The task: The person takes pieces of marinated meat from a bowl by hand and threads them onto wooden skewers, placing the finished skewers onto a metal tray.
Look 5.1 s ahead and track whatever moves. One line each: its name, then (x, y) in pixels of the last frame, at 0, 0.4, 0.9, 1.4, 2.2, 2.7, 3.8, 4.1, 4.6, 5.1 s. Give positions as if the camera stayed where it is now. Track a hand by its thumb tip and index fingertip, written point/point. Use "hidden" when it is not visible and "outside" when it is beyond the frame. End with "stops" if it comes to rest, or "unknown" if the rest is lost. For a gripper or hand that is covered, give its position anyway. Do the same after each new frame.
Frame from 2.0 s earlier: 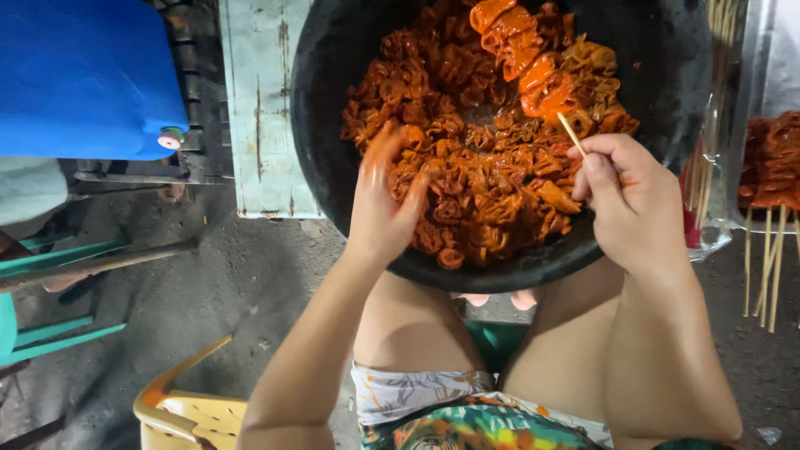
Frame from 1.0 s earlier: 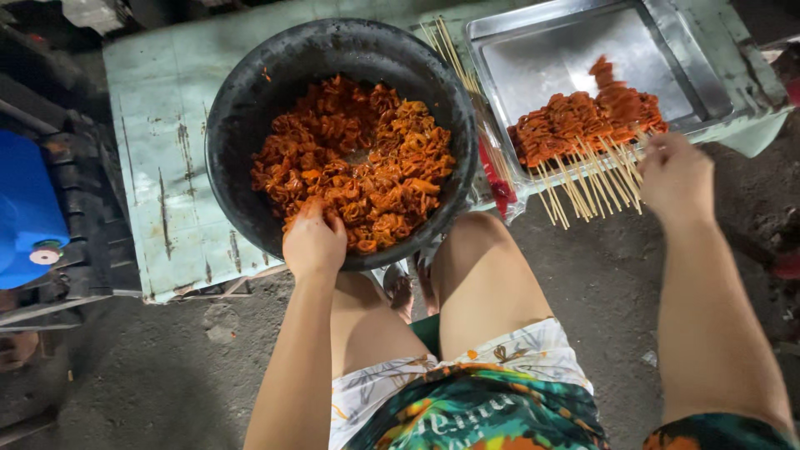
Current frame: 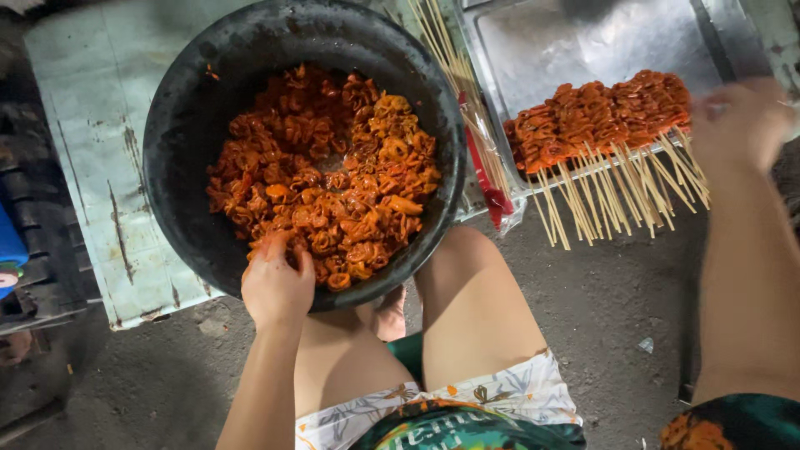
wooden skewer: hidden hidden hidden (471, 11) (431, 119) (369, 170) (379, 151) (385, 150) (372, 168) (371, 168)
orange marinated meat piece: hidden hidden hidden hidden hidden (299, 172) (334, 165) (341, 163) (305, 161) (297, 188)
left hand: (300, 247)/(288, 234) (306, 253)/(293, 238) (309, 254)/(293, 238) (310, 255)/(295, 239) (337, 171)/(341, 165) (280, 165)/(291, 148) (337, 194)/(347, 177) (340, 170)/(343, 162) (292, 166)/(292, 156) (308, 196)/(296, 182)
right hand: (686, 108)/(696, 113) (462, 83)/(458, 77) (448, 50)/(454, 50) (482, 41)/(470, 46) (437, 167)/(420, 168) (420, 192)/(408, 178) (426, 181)/(420, 172) (431, 180)/(425, 171) (417, 193)/(409, 183) (416, 192)/(408, 182)

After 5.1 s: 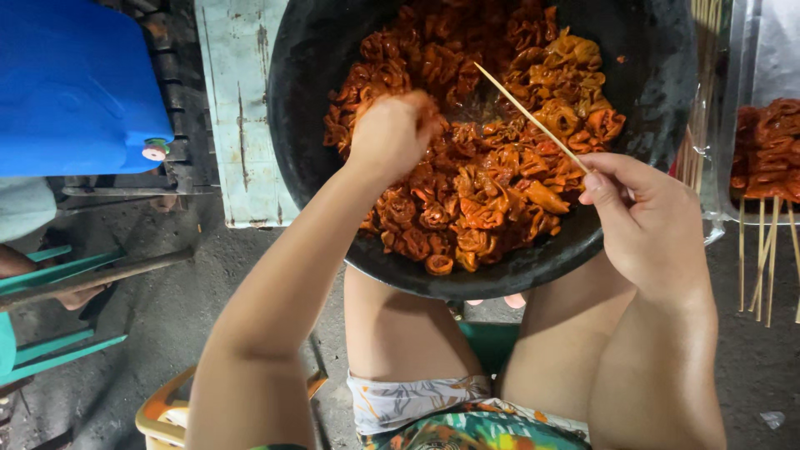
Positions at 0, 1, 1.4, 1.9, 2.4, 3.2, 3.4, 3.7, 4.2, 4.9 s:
wooden skewer: (538, 124) (533, 126) (517, 140) (517, 144) (510, 141) (507, 142) (507, 139) (494, 125) (549, 103) (551, 105)
orange marinated meat piece: (428, 112) (455, 87) (446, 86) (449, 94) (458, 94) (453, 90) (472, 96) (523, 145) (574, 130) (577, 135)
left hand: (437, 127)/(429, 104) (447, 80)/(450, 76) (435, 81)/(438, 73) (433, 88)/(438, 73) (450, 94)/(444, 76) (431, 81)/(439, 70) (449, 93)/(465, 89) (504, 139)/(516, 122) (469, 106)/(477, 103) (452, 75)/(453, 51)
right hand: (590, 177)/(582, 158) (591, 178)/(587, 159) (581, 186)/(574, 166) (580, 186)/(576, 168) (558, 184)/(552, 161) (554, 186)/(548, 168) (551, 186)/(546, 170) (547, 181)/(544, 169) (591, 165)/(586, 158) (597, 168)/(596, 164)

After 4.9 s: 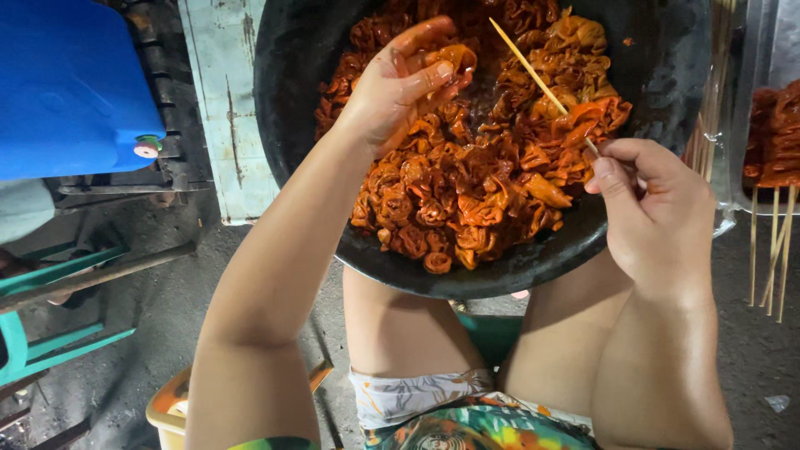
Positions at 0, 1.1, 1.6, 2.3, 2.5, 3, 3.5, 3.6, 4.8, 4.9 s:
wooden skewer: (550, 95) (514, 128) (515, 125) (512, 124) (511, 120) (514, 118) (504, 103) (506, 97) (541, 80) (545, 79)
orange marinated meat piece: (579, 126) (546, 149) (542, 145) (542, 146) (542, 144) (545, 142) (539, 138) (541, 136) (578, 125) (581, 122)
curled marinated meat piece: (452, 63) (447, 65) (449, 64) (456, 71) (462, 73) (465, 71) (522, 121) (524, 115) (557, 101) (561, 99)
left hand: (444, 65)/(446, 37) (442, 54)/(432, 46) (457, 67)/(441, 59) (441, 68)/(442, 49) (446, 66)/(446, 48) (445, 59)/(449, 45) (501, 115)/(510, 99) (492, 117)/(499, 88) (464, 121)/(470, 122) (465, 102)/(471, 94)
right hand: (600, 162)/(599, 157) (581, 177)/(578, 164) (573, 173)/(573, 159) (568, 176)/(565, 164) (567, 176)/(563, 165) (567, 176)/(563, 166) (560, 168)/(558, 159) (561, 168)/(559, 159) (599, 156)/(598, 151) (602, 157)/(602, 153)

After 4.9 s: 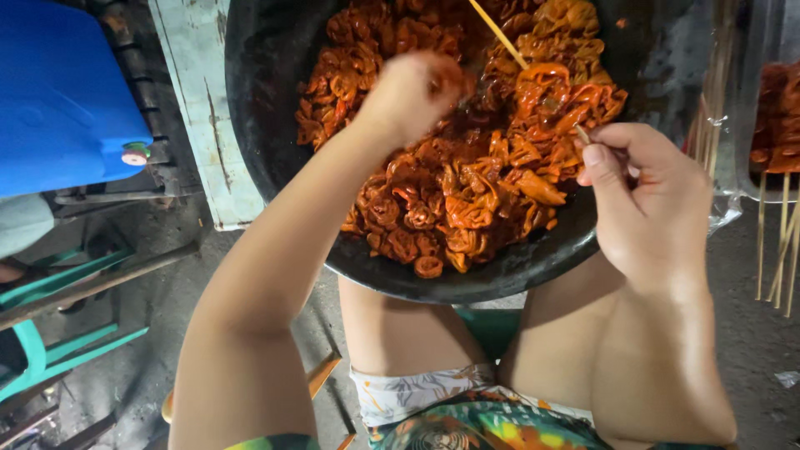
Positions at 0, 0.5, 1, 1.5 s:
wooden skewer: (528, 70) (493, 107) (507, 97) (503, 106)
orange marinated meat piece: (568, 114) (533, 134) (545, 128) (543, 132)
curled marinated meat piece: (545, 90) (509, 118) (521, 108) (518, 116)
orange marinated meat piece: (452, 82) (411, 61) (399, 75) (414, 54)
left hand: (450, 94)/(456, 85) (389, 58)/(403, 31) (410, 65)/(412, 56) (414, 56)/(411, 34)
right hand: (591, 151)/(590, 146) (567, 161)/(565, 149) (576, 156)/(575, 147) (576, 163)/(575, 153)

